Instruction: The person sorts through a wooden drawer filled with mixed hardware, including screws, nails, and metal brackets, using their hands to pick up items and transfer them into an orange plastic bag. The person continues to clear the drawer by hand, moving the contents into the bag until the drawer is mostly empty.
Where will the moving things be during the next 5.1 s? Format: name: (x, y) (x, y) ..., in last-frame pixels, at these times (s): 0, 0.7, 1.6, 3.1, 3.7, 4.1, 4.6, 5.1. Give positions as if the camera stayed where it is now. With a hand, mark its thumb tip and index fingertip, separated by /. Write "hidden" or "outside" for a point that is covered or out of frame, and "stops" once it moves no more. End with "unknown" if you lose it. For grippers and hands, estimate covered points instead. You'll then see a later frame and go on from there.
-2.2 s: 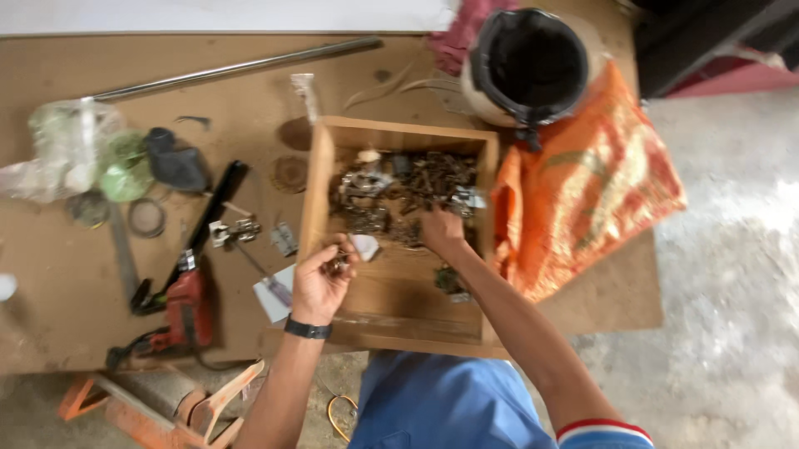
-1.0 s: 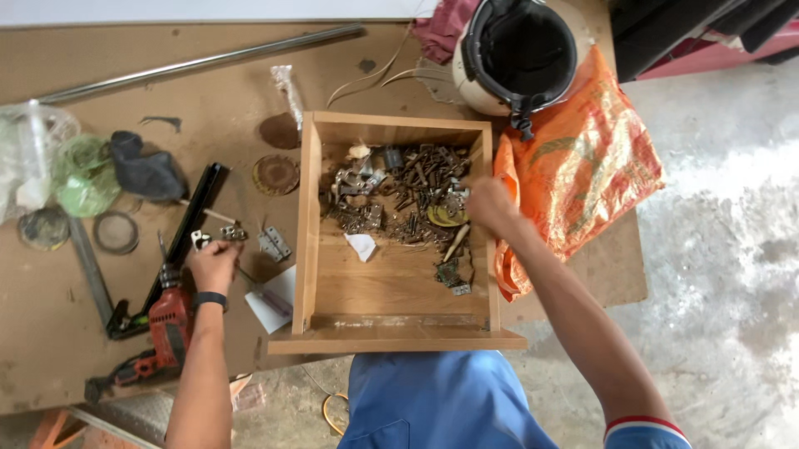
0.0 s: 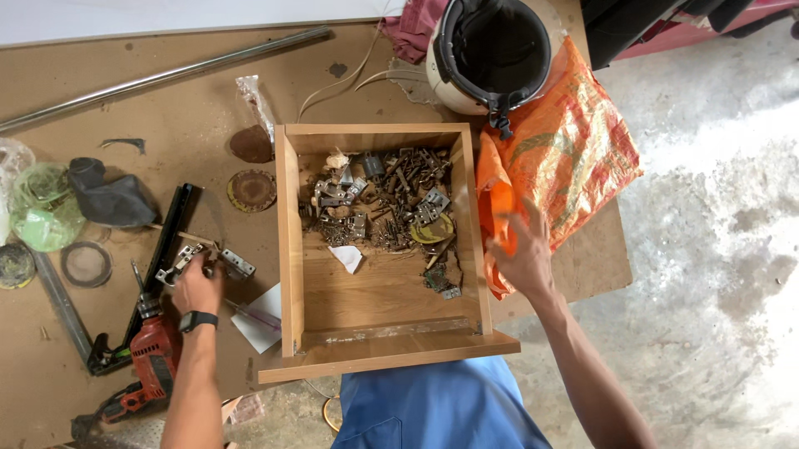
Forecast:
orange plastic bag: (556, 168) (561, 172) (568, 173) (589, 162) (575, 164) (578, 168) (583, 168) (618, 178)
yellowish round disc: (431, 229) (438, 234) (381, 220) hidden hidden hidden hidden hidden
handful of rusty nails and brackets: (416, 172) (416, 172) (416, 172) (416, 172) (419, 176) (407, 190) (404, 210) (370, 204)
left hand: (218, 263)/(207, 256) (421, 248)/(443, 210) (375, 234)/(375, 206) (573, 211)/(564, 214) (437, 195)/(436, 158) (428, 216)/(420, 186) (412, 214)/(416, 187) (385, 188)/(381, 172)
right hand: (490, 239)/(493, 211) (588, 255)/(595, 232) (577, 266)/(584, 244) (643, 261)/(639, 236) (623, 280)/(622, 255) (613, 287)/(609, 261) (662, 265)/(665, 237) (789, 230)/(787, 222)

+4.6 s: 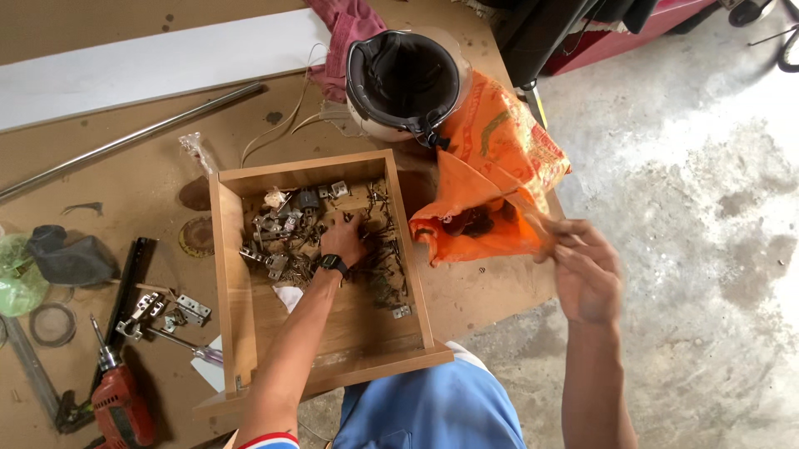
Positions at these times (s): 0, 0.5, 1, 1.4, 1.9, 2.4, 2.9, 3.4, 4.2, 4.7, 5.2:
orange plastic bag: (491, 175) (505, 186) (481, 208) (502, 217) (493, 198) (482, 194) (499, 190) (498, 200) (462, 198) (451, 204) (475, 208)
handful of rusty nails and brackets: (352, 237) (313, 235) (311, 235) (375, 242) (430, 275) (468, 231) (470, 219) hidden hidden hidden hidden
handful of metal hinges and fittings: hidden hidden hidden hidden hidden (288, 219) (288, 219) (288, 219) (278, 203) (330, 220) (255, 211)
left hand: (359, 240)/(359, 214) (323, 218)/(318, 204) (310, 211)/(307, 199) (371, 235)/(372, 211) (435, 249)/(427, 241) (469, 211)/(475, 216) (482, 210)/(478, 212) (463, 233)/(450, 235) (313, 211)/(294, 187) (353, 221)/(336, 206) (261, 200)/(263, 194)
right hand: (555, 254)/(554, 227) (607, 203)/(598, 195) (545, 213)/(522, 196) (535, 246)/(515, 230) (507, 260)/(488, 245) (522, 285)/(500, 270) (543, 269)/(521, 258) (573, 274)/(555, 261) (523, 280)/(502, 266) (504, 289)/(483, 276) (504, 284)/(487, 270)

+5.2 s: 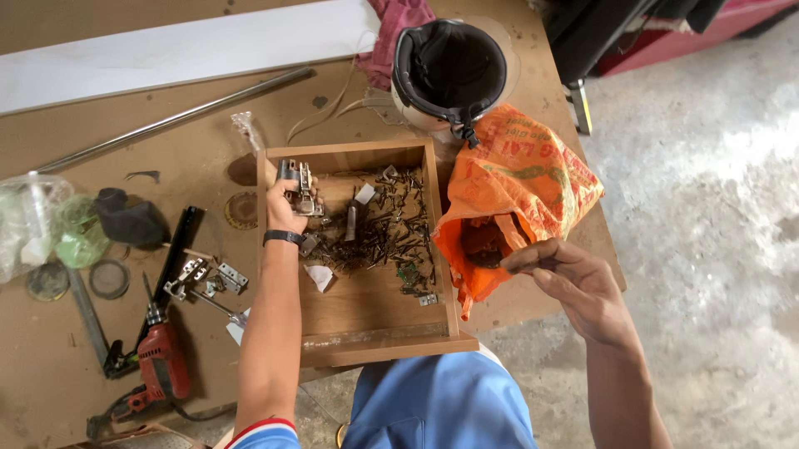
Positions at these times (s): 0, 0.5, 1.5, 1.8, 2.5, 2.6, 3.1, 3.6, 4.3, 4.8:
orange plastic bag: (514, 197) (515, 199) (509, 187) (498, 187) (493, 197) (495, 196) (479, 190) (502, 189) (507, 189) (510, 186)
handful of metal hinges and fittings: (300, 187) (483, 257) hidden hidden hidden hidden hidden hidden hidden hidden
small white square piece: hidden hidden (385, 170) (304, 191) (230, 226) (207, 237) hidden hidden hidden hidden
left hand: (304, 179)/(306, 174) (495, 246)/(493, 232) (379, 169)/(379, 171) (298, 189)/(294, 190) (228, 235)/(229, 238) (211, 245)/(208, 247) (358, 203)/(371, 195) (378, 199)/(394, 190) (375, 194)/(382, 191) (378, 204)/(388, 198)
right hand: (538, 274)/(521, 260) (541, 269)/(524, 256) (552, 294)/(533, 282) (500, 271)/(488, 259) (494, 268)/(482, 256) (496, 269)/(483, 257) (479, 266)/(467, 256) (516, 292)/(499, 283) (526, 296)/(508, 287) (530, 297)/(511, 286)

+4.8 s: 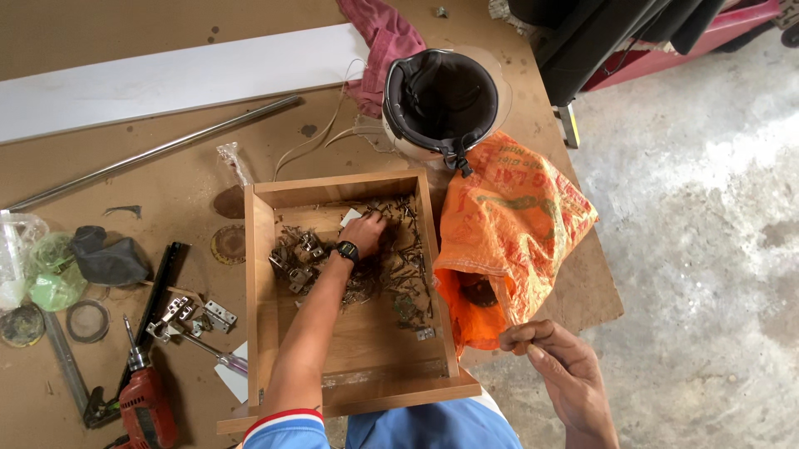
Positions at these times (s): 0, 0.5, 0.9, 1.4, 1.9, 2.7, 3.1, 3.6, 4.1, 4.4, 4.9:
orange plastic bag: (509, 231) (511, 230) (507, 230) (503, 235) (512, 232) (501, 234) (494, 237) (498, 224) (500, 219) (502, 221) (496, 227)
left hand: (371, 231)/(381, 225) (380, 210)/(384, 199) (364, 205)/(368, 206) (402, 222)/(405, 203) (385, 202)/(386, 205) (382, 215)/(384, 217) (298, 226)/(301, 240) (264, 258)/(276, 251) (347, 270)/(354, 259) (354, 271)/(366, 262) (338, 250)/(337, 245)
right hand: (534, 350)/(513, 336) (544, 344)/(521, 333) (534, 344)/(514, 331) (531, 362)/(514, 348) (531, 357)/(510, 347) (536, 345)/(517, 330) (511, 345)/(492, 330) (397, 282)/(392, 265) (397, 251)/(391, 236) (399, 247)/(394, 233) (386, 244)/(390, 241)

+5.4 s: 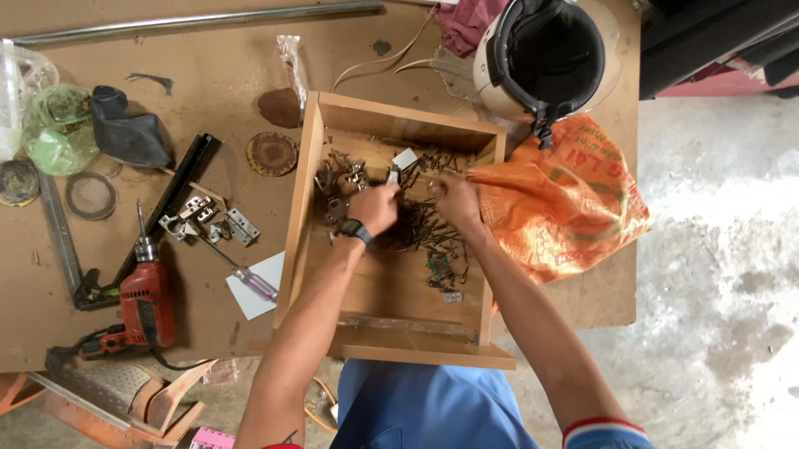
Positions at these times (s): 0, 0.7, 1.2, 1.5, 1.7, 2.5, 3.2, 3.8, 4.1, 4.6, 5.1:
orange plastic bag: (559, 202) (576, 209) (575, 208) (556, 208) (556, 205) (554, 229) (557, 223) (574, 230) (603, 241) (642, 248) (645, 261)
small white glue tube: (392, 178) (392, 178) (392, 178) (392, 178) (392, 178) (392, 178) (392, 178) (392, 178) (392, 178) (393, 187) (369, 187)
bunch of small metal parts: hidden (455, 202) (438, 198) (328, 198) (223, 234) (405, 248) (250, 174) (243, 185) (239, 192) stops
left hand: (394, 203)/(398, 194) (436, 199)/(440, 189) (437, 170)/(444, 178) (330, 180)/(333, 169) (228, 220)/(230, 198) (414, 217)/(421, 224) (253, 179)/(257, 177) (266, 172)/(256, 148) (406, 191)/(362, 133) (402, 194)/(403, 178) (387, 196)/(386, 191)
right hand: (434, 194)/(431, 190) (493, 211)/(491, 208) (440, 208)/(447, 195) (434, 246)/(440, 238) (424, 240)/(427, 229) (397, 265)/(397, 244) (562, 312)/(558, 306) (604, 304)/(608, 297) (601, 296)/(609, 294) (635, 317)/(633, 310) (628, 313)/(628, 309)

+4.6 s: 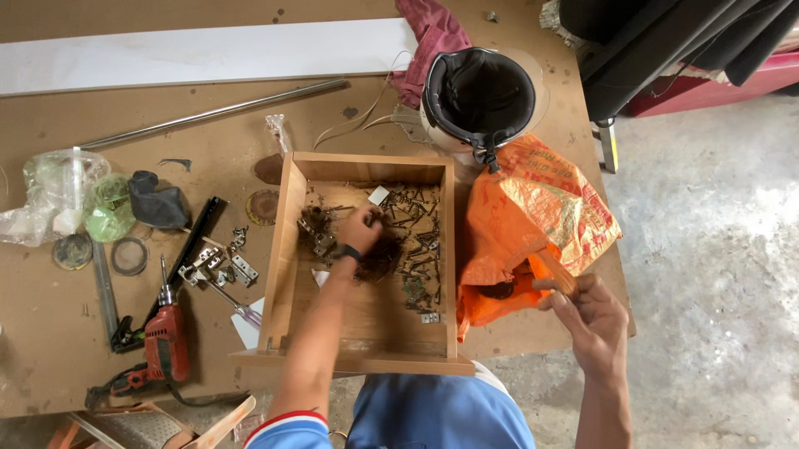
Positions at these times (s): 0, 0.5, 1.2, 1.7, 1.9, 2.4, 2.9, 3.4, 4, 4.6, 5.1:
orange plastic bag: (534, 227) (541, 239) (514, 232) (512, 228) (511, 227) (510, 230) (509, 232) (516, 234) (525, 237) (548, 223) (521, 231)
small white glue tube: (371, 220) (345, 220) (217, 148) (204, 152) stops
handful of hinges and screws: (318, 231) (318, 231) (318, 231) (334, 229) (356, 248) (386, 235) (356, 226) (437, 237) (385, 233) (514, 277) hidden
left hand: (379, 224)/(378, 210) (359, 225)/(359, 221) (225, 161)/(228, 167) (376, 238)/(356, 199) (407, 275)/(396, 222) (402, 250)/(404, 230) (364, 214)/(359, 217) (442, 226)/(443, 221) (396, 214)/(394, 215) (538, 275)/(530, 260) (510, 289)/(514, 281)
right hand: (554, 295)/(556, 290) (551, 294)/(554, 291) (552, 290)/(545, 290) (547, 290)/(550, 289) (541, 288)/(543, 287) (542, 291)/(541, 284) (531, 286)/(528, 288) (533, 263)/(535, 262) (541, 265)/(553, 262) (540, 274)/(536, 244) (561, 278)/(568, 269)

